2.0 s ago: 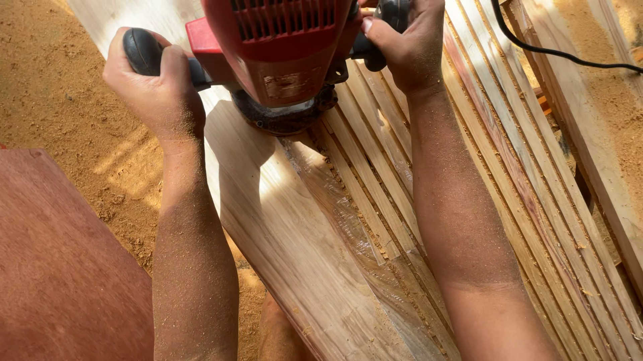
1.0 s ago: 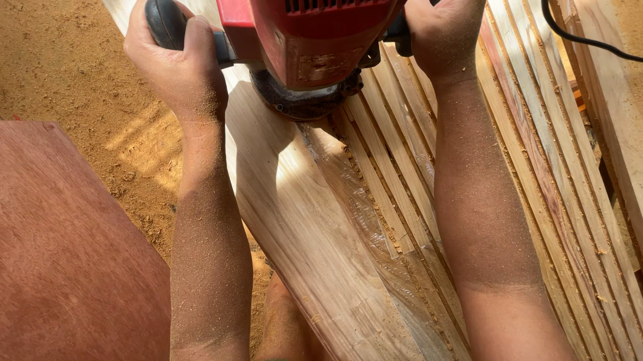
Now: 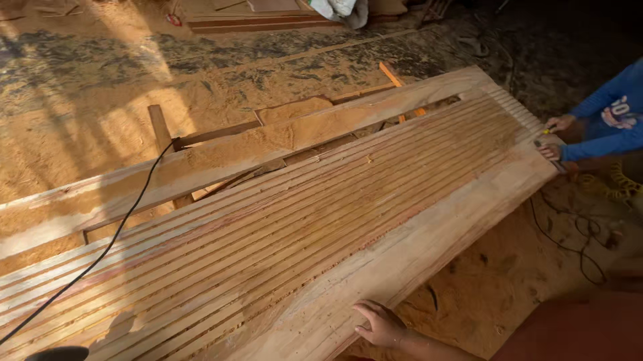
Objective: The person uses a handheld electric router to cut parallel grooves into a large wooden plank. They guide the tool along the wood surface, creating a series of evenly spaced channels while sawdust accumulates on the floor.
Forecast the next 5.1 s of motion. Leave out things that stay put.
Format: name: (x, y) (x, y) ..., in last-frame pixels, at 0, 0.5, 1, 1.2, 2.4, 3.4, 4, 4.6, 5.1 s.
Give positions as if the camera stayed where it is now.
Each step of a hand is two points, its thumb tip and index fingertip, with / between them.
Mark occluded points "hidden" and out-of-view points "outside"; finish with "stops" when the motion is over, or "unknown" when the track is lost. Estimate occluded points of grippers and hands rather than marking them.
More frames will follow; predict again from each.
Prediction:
right hand: (356, 327)/(353, 304) outside outside outside outside outside outside outside outside

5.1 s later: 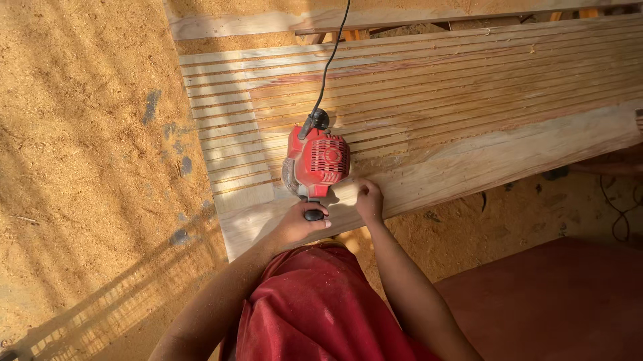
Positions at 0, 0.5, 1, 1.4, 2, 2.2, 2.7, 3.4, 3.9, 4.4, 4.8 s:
left hand: (329, 224)/(326, 213) (325, 222)/(322, 213) (328, 220)/(325, 211) (316, 227)/(313, 207) (217, 199)/(214, 207) (213, 194)/(215, 203) (215, 192)/(217, 197) (209, 210)/(204, 218) (205, 172)/(205, 176) (205, 181)/(205, 186) (208, 168)/(209, 173)
right hand: (360, 191)/(359, 181) (368, 304)/(369, 297) (358, 317)/(358, 307) (351, 313)/(352, 302) (269, 225)/(274, 213) (238, 216)/(240, 200) (234, 217)/(236, 204) (240, 214)/(242, 202) (236, 213)/(237, 201) (252, 216)/(258, 204) (287, 222)/(290, 214)

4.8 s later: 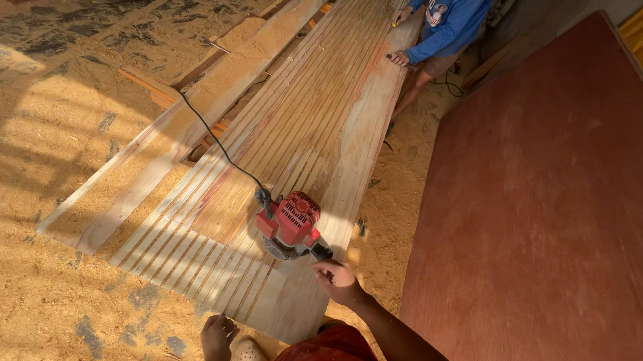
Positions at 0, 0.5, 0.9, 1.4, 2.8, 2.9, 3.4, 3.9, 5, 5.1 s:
left hand: (222, 311)/(226, 314) (228, 318)/(228, 323) (251, 353)/(250, 354) (264, 353)/(263, 356) outside outside outside outside unknown
right hand: (321, 274)/(317, 268) (334, 229)/(324, 217) (316, 212)/(312, 203) (350, 264)/(344, 255) outside outside outside outside outside outside/(369, 350)

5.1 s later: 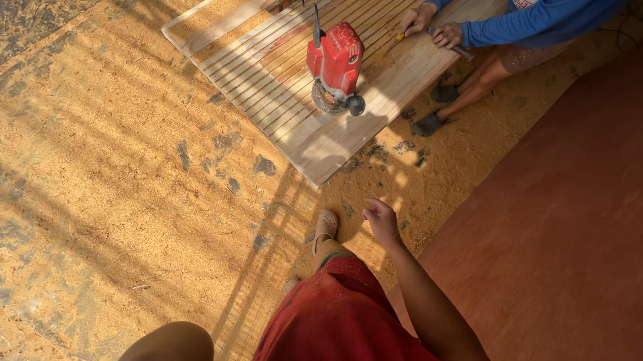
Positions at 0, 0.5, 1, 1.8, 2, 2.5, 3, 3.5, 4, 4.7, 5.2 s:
red electric router with black handles: (337, 65) (337, 65) (332, 64) (324, 76) (323, 75) (320, 73) (322, 74) (321, 72) (322, 75) stops
left hand: outside (299, 80)/(303, 75) (288, 61)/(291, 60) (307, 39)/(313, 41) (309, 38)/(314, 41) (279, 58)/(282, 63) (344, 114)/(335, 118) (350, 102)/(333, 107) (352, 102)/(336, 113) stops
right hand: (365, 211)/(366, 200) (355, 122)/(370, 101) (343, 96)/(353, 88) (331, 113)/(343, 101) (332, 112)/(344, 99) (349, 130)/(358, 110) (383, 127)/(381, 124) (356, 81)/(351, 78) (352, 88)/(350, 90) (392, 61)/(390, 61) (349, 84)/(351, 81)

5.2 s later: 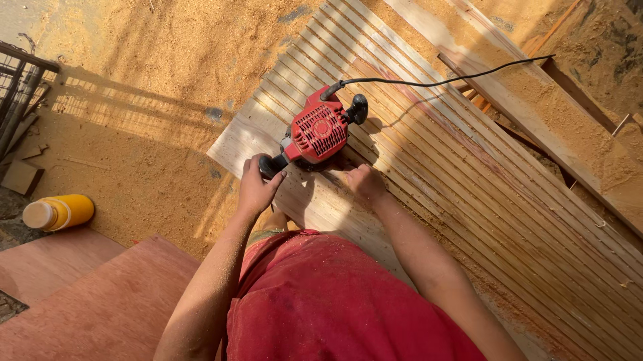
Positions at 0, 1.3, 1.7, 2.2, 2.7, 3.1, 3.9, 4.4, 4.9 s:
red electric router with black handles: (318, 131) (319, 136) (320, 135) (319, 134) (318, 134) (320, 136) (303, 134) (301, 141) (297, 135)
left hand: (283, 173)/(267, 158) (283, 173)/(265, 156) (283, 173)/(264, 157) (284, 172)/(265, 157) (283, 173)/(265, 157) (283, 164)/(273, 158) (271, 157)/(268, 155) (270, 173)/(265, 177) (269, 159)/(263, 166)
right hand: (349, 175)/(354, 176) (342, 165)/(336, 162) (347, 222)/(356, 218) (350, 173)/(355, 175) (340, 193)/(344, 189) (370, 110)/(371, 100) (349, 109)/(341, 102) (353, 109)/(345, 102) (353, 112)/(339, 96)

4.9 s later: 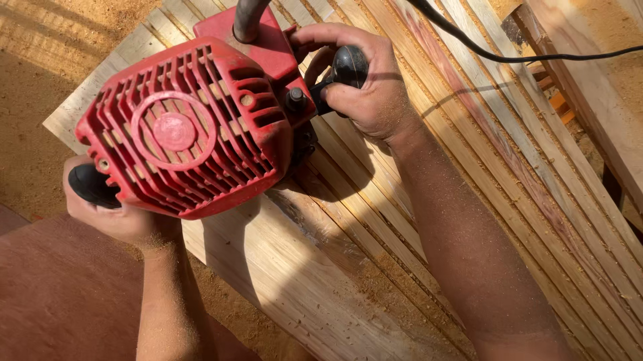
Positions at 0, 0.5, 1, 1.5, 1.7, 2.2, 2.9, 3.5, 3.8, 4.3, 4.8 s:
red electric router with black handles: (196, 125) (218, 113) (235, 123) (247, 132) (251, 131) (252, 128) (295, 159) (306, 182) (324, 208) (361, 237) (378, 254)
left hand: (122, 170)/(123, 178) (138, 164)/(136, 166) (140, 162)/(138, 166) (143, 154)/(139, 162) (141, 154)/(138, 160) (142, 157)/(140, 161) (185, 198)/(184, 199) (210, 217)/(208, 220) (231, 239)/(229, 243) (269, 278)/(271, 286) (287, 296)/(289, 303)
right hand: (334, 94)/(302, 49) (334, 85)/(310, 58) (334, 85)/(310, 59) (333, 72)/(333, 63) (336, 68)/(331, 73) (339, 67)/(334, 73) (361, 119)/(361, 125) (389, 115)/(410, 93) (400, 143)/(427, 125) (428, 191)/(437, 198) (443, 215)/(453, 223)

